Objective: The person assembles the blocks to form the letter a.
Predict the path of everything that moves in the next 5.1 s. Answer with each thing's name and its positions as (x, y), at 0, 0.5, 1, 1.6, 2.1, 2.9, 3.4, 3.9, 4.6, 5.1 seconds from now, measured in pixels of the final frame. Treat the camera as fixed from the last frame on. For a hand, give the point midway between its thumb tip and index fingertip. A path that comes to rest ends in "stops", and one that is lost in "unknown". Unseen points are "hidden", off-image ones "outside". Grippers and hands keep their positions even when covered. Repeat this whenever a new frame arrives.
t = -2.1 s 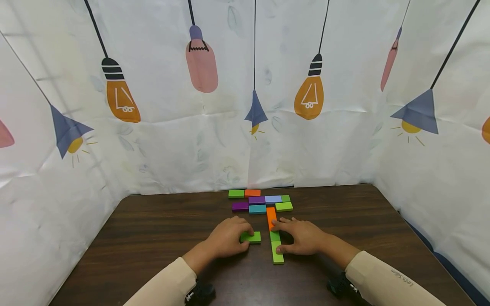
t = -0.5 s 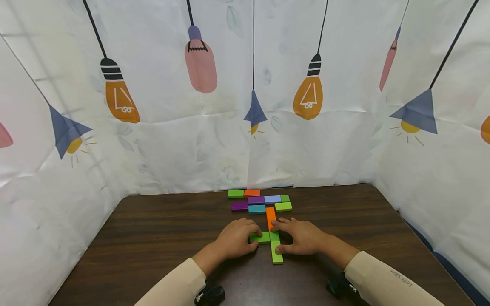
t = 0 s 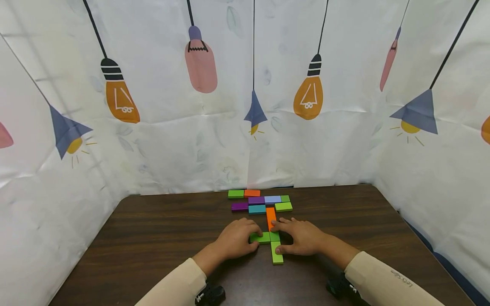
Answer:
green rectangular block: (236, 194) (236, 194) (236, 194) (236, 194) (236, 194) (237, 193) (235, 193) (231, 195) (219, 202) (216, 208)
left hand: (253, 243) (253, 243) (253, 243) (254, 242) (241, 220) (231, 204) (229, 203) (223, 203) (210, 207) (204, 215)

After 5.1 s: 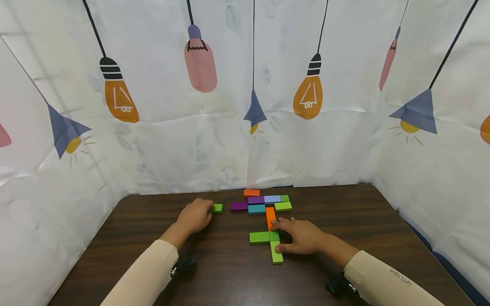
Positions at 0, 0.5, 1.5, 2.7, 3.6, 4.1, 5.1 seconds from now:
green rectangular block: (215, 207) (215, 215) (231, 232) (239, 239) stops
left hand: (203, 214) (203, 220) (221, 237) (229, 244) (234, 237) (234, 221) (245, 206)

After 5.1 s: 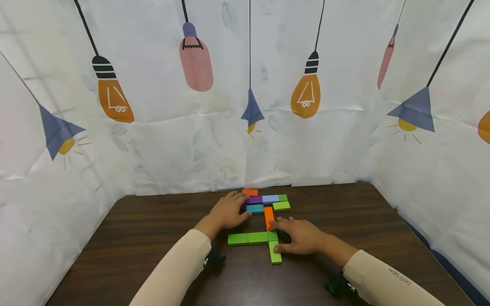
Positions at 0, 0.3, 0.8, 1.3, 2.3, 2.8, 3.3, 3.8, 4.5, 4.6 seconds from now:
red-orange rectangular block: (250, 192) (250, 192) (248, 192) (237, 193) (213, 198) (210, 206) (210, 210) (209, 218) (215, 233) (215, 236)
left hand: (242, 206) (245, 205) (242, 203) (230, 201) (203, 204) (199, 212) (199, 214) (199, 221) (206, 236) (207, 239)

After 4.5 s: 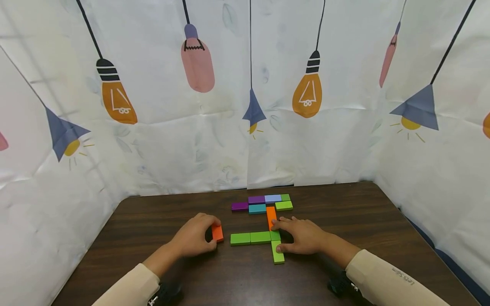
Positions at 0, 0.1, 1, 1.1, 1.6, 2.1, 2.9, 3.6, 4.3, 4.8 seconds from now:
red-orange rectangular block: (217, 233) (218, 236) (223, 250) stops
violet rectangular block: (256, 200) (256, 200) (256, 200) (256, 200) (256, 200) (256, 200) (256, 200) (256, 200) (256, 197) (245, 194)
left hand: (209, 236) (209, 238) (216, 254) (217, 255) (219, 257) (219, 255) (234, 222) (248, 212) (249, 209) (236, 204)

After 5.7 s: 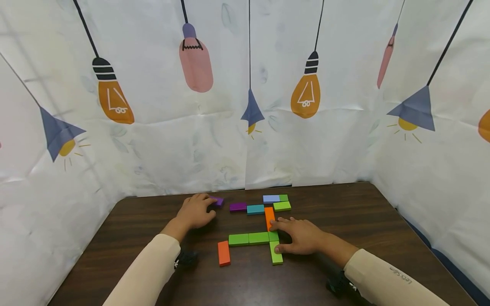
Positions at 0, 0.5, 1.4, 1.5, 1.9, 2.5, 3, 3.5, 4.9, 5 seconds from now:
violet rectangular block: (217, 201) (210, 206) (209, 223) (210, 225) (211, 229) (219, 240) (229, 261) (233, 274) stops
left hand: (206, 207) (199, 213) (200, 228) (200, 230) (202, 235) (210, 249) (221, 270) (224, 283) (224, 288) (224, 288)

